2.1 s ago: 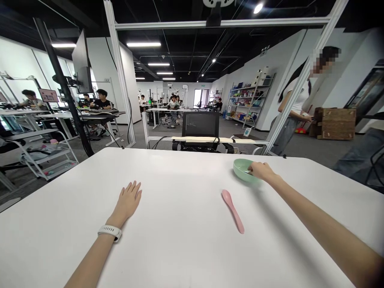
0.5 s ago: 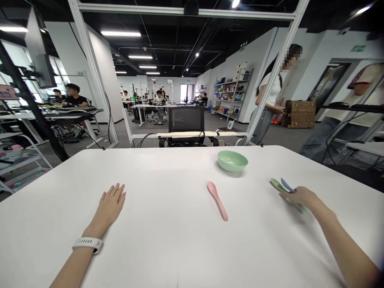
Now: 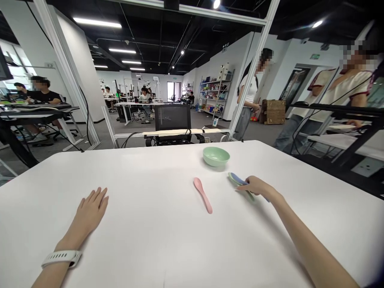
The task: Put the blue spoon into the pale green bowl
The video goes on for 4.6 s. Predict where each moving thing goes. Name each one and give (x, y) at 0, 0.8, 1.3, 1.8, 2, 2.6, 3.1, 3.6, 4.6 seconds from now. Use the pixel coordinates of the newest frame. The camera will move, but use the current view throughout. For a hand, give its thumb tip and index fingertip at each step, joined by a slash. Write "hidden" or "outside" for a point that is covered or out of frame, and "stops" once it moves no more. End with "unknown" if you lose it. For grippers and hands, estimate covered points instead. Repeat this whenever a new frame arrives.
blue spoon: (242, 182) (240, 184) (240, 185) (240, 184) (241, 184) (242, 185) (242, 185) (262, 177) (264, 181)
right hand: (233, 190)/(245, 187) (232, 189)/(241, 187) (226, 187)/(241, 186) (229, 188)/(242, 186) (226, 187)/(241, 185) (227, 187)/(241, 185) (231, 187)/(242, 185) (249, 174)/(257, 178) (259, 180)/(263, 183)

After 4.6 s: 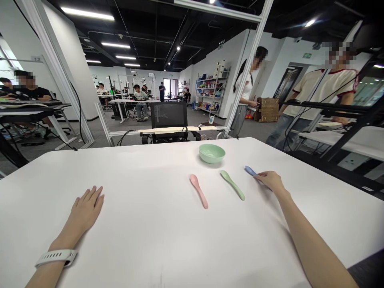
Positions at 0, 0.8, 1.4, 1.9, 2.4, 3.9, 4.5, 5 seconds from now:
right hand: (253, 175)/(256, 178) (254, 176)/(256, 177) (253, 175)/(256, 177) (253, 175)/(256, 177) (248, 166)/(249, 163) (231, 173)/(226, 172) (232, 170)/(232, 170) (234, 183)/(233, 178)

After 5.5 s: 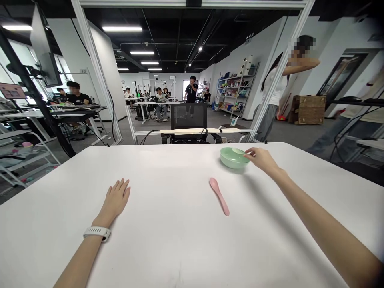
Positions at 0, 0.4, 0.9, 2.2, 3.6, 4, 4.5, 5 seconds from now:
green spoon: (246, 154) (238, 159) (241, 161) (241, 161) (242, 153) (261, 180) (257, 191) (256, 191)
right hand: (245, 155)/(244, 155) (240, 156)/(238, 156) (254, 172)/(252, 166) (259, 161)/(259, 160) (244, 149)/(246, 158) (274, 186)/(273, 190) (266, 202)/(269, 208) (265, 202)/(270, 207)

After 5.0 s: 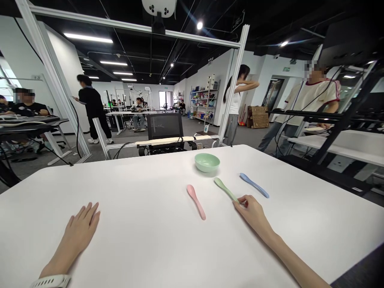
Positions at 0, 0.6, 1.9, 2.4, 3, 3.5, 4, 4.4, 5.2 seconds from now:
blue spoon: (254, 185) (254, 185) (254, 185) (254, 185) (253, 184) (226, 161) (213, 165) stops
right hand: (234, 200)/(239, 204) (233, 200)/(237, 203) (229, 185)/(225, 184) (231, 183)/(226, 181) (255, 183)/(255, 188) (226, 161)/(227, 163) (219, 160)/(221, 160) (239, 182)/(234, 181) (214, 162)/(216, 165)

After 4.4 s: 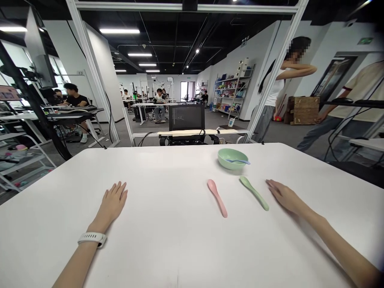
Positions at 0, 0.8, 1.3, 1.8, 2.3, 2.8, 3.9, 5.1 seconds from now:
blue spoon: (238, 161) (238, 161) (244, 152) (287, 187) stops
green spoon: (254, 192) (254, 192) (254, 192) (254, 192) (254, 192) (254, 192) (228, 189) (254, 192)
pink spoon: (217, 198) (217, 198) (217, 198) (217, 198) (217, 198) (217, 198) (217, 198) (250, 189)
right hand: (270, 184)/(262, 182) (240, 159)/(242, 162) (246, 154)/(246, 156) (289, 187)/(288, 194) (289, 191)/(288, 194) (290, 190)/(288, 193) (224, 189)/(228, 194) (251, 196)/(254, 199)

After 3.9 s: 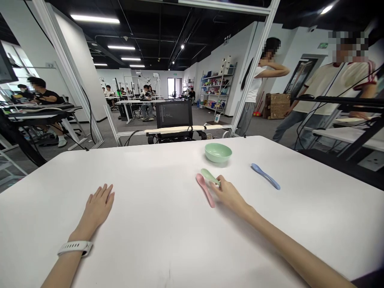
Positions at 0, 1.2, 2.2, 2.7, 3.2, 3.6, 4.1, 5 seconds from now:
green spoon: (215, 182) (238, 182) (238, 180) (205, 184) (206, 188) stops
pink spoon: (205, 190) (234, 179) (236, 185) stops
right hand: (212, 182)/(215, 186) (236, 186)/(238, 188) (231, 178)/(239, 183) (207, 183)/(208, 190) (206, 189)/(208, 192) (205, 189)/(204, 192) stops

